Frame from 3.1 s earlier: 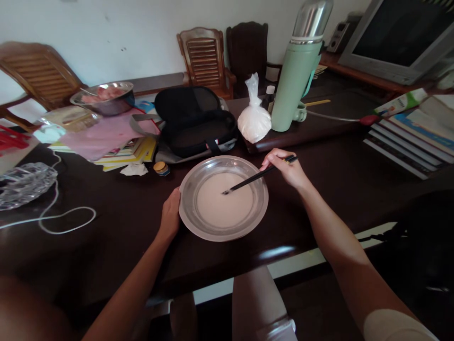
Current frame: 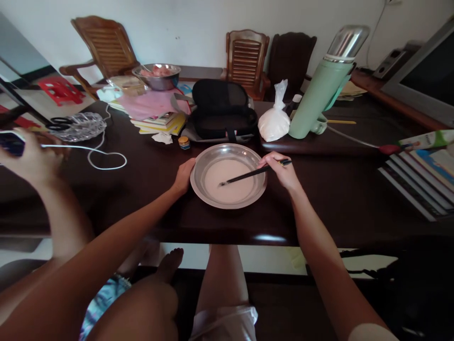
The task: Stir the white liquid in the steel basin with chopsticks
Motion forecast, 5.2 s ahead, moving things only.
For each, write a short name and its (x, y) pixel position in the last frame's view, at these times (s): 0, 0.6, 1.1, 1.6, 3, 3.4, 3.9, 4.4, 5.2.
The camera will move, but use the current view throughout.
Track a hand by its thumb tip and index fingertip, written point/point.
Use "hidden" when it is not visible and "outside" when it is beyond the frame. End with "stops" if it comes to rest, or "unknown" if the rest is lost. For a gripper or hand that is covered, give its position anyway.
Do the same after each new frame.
pair of black chopsticks: (255, 172) (263, 167) (264, 170) (258, 173) (261, 168) (260, 171) (254, 171) (252, 157) (262, 187)
left hand: (195, 159)/(202, 164) (194, 159)/(200, 168) (192, 157)/(199, 167) (193, 157)/(198, 169) (194, 155)/(203, 158) (208, 146)/(213, 152) stops
right hand: (268, 156)/(262, 163) (272, 151)/(266, 160) (272, 151)/(267, 160) (267, 153)/(262, 162) (277, 150)/(269, 159) (275, 153)/(267, 162) (277, 155)/(270, 163) (263, 138)/(262, 151) (285, 172)/(271, 184)

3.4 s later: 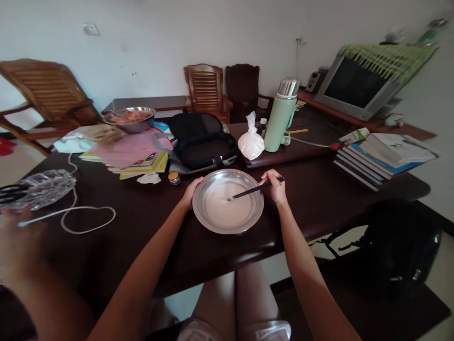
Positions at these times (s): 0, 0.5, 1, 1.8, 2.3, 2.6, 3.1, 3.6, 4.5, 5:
pair of black chopsticks: (256, 189) (251, 190) (249, 180) (263, 202) (250, 206) (260, 213) (251, 210) (262, 209) (258, 216) (253, 210)
right hand: (265, 171)/(259, 180) (267, 173)/(261, 180) (255, 164)/(255, 173) (278, 186)/(269, 198) (267, 197)/(259, 204) (276, 203)/(265, 209) (266, 206)/(257, 210) (273, 205)/(264, 210) (272, 207)/(261, 213) (267, 208)/(258, 213)

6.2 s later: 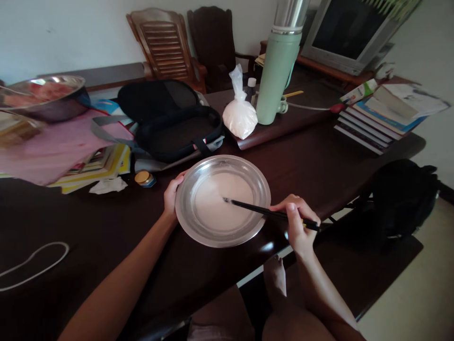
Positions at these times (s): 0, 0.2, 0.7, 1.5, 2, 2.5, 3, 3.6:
pair of black chopsticks: (270, 212) (261, 213) (269, 217) (267, 222) (258, 210) (273, 212) (259, 215) (274, 219)
left hand: (184, 177)/(192, 174) (183, 178)/(191, 173) (184, 176)/(193, 173) (86, 218)/(133, 206) (159, 181)/(175, 179) (184, 178)/(191, 173) stops
right hand: (285, 205)/(271, 211) (277, 209)/(266, 215) (279, 210)/(268, 217) (277, 210)/(266, 217) (273, 209)/(263, 213) (286, 203)/(273, 210) (279, 208)/(268, 216) (289, 206)/(276, 214)

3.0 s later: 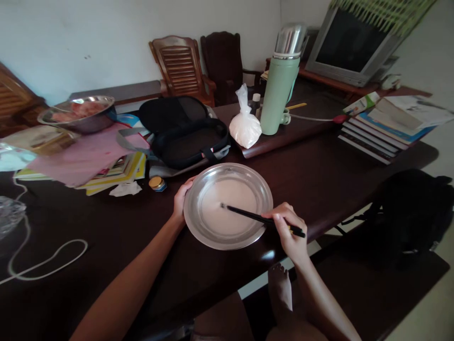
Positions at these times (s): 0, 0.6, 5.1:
pair of black chopsticks: (262, 219) (277, 224) (274, 221)
left hand: (193, 182)/(200, 178) (194, 182)/(200, 178) (167, 174)/(169, 167)
right hand: (281, 213)/(271, 220) (291, 211)/(278, 219) (289, 211)/(276, 217)

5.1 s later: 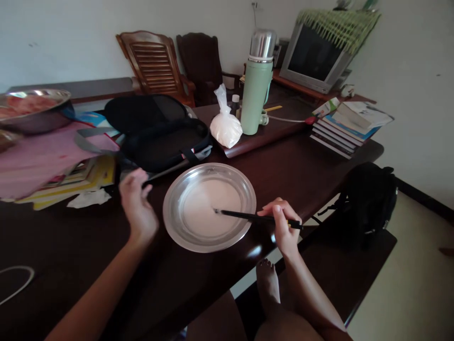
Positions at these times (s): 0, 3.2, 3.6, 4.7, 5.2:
pair of black chopsticks: (257, 218) (265, 211) (259, 213) (225, 249) (251, 208)
left hand: (140, 179)/(142, 171) (175, 190)/(178, 191) (177, 189)/(179, 188) unknown
right hand: (270, 207)/(259, 214) (281, 203)/(270, 213) (269, 209)/(260, 218) (210, 289)/(221, 265) (256, 218)/(243, 205)

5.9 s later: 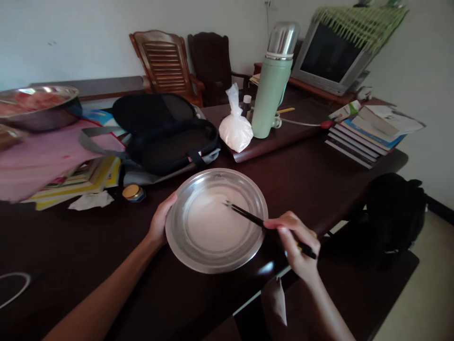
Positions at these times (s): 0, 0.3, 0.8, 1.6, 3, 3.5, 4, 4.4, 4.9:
pair of black chopsticks: (268, 226) (254, 234) (275, 233) (270, 238) (273, 237) (255, 245) (258, 232) (266, 237) (261, 246)
right hand: (281, 231)/(270, 228) (271, 236)/(260, 236) (290, 231)/(275, 232) (284, 232)/(270, 232) (285, 230)/(272, 237) (275, 238)/(261, 243) (273, 234)/(261, 236) (278, 236)/(264, 241) (274, 238)/(261, 244)

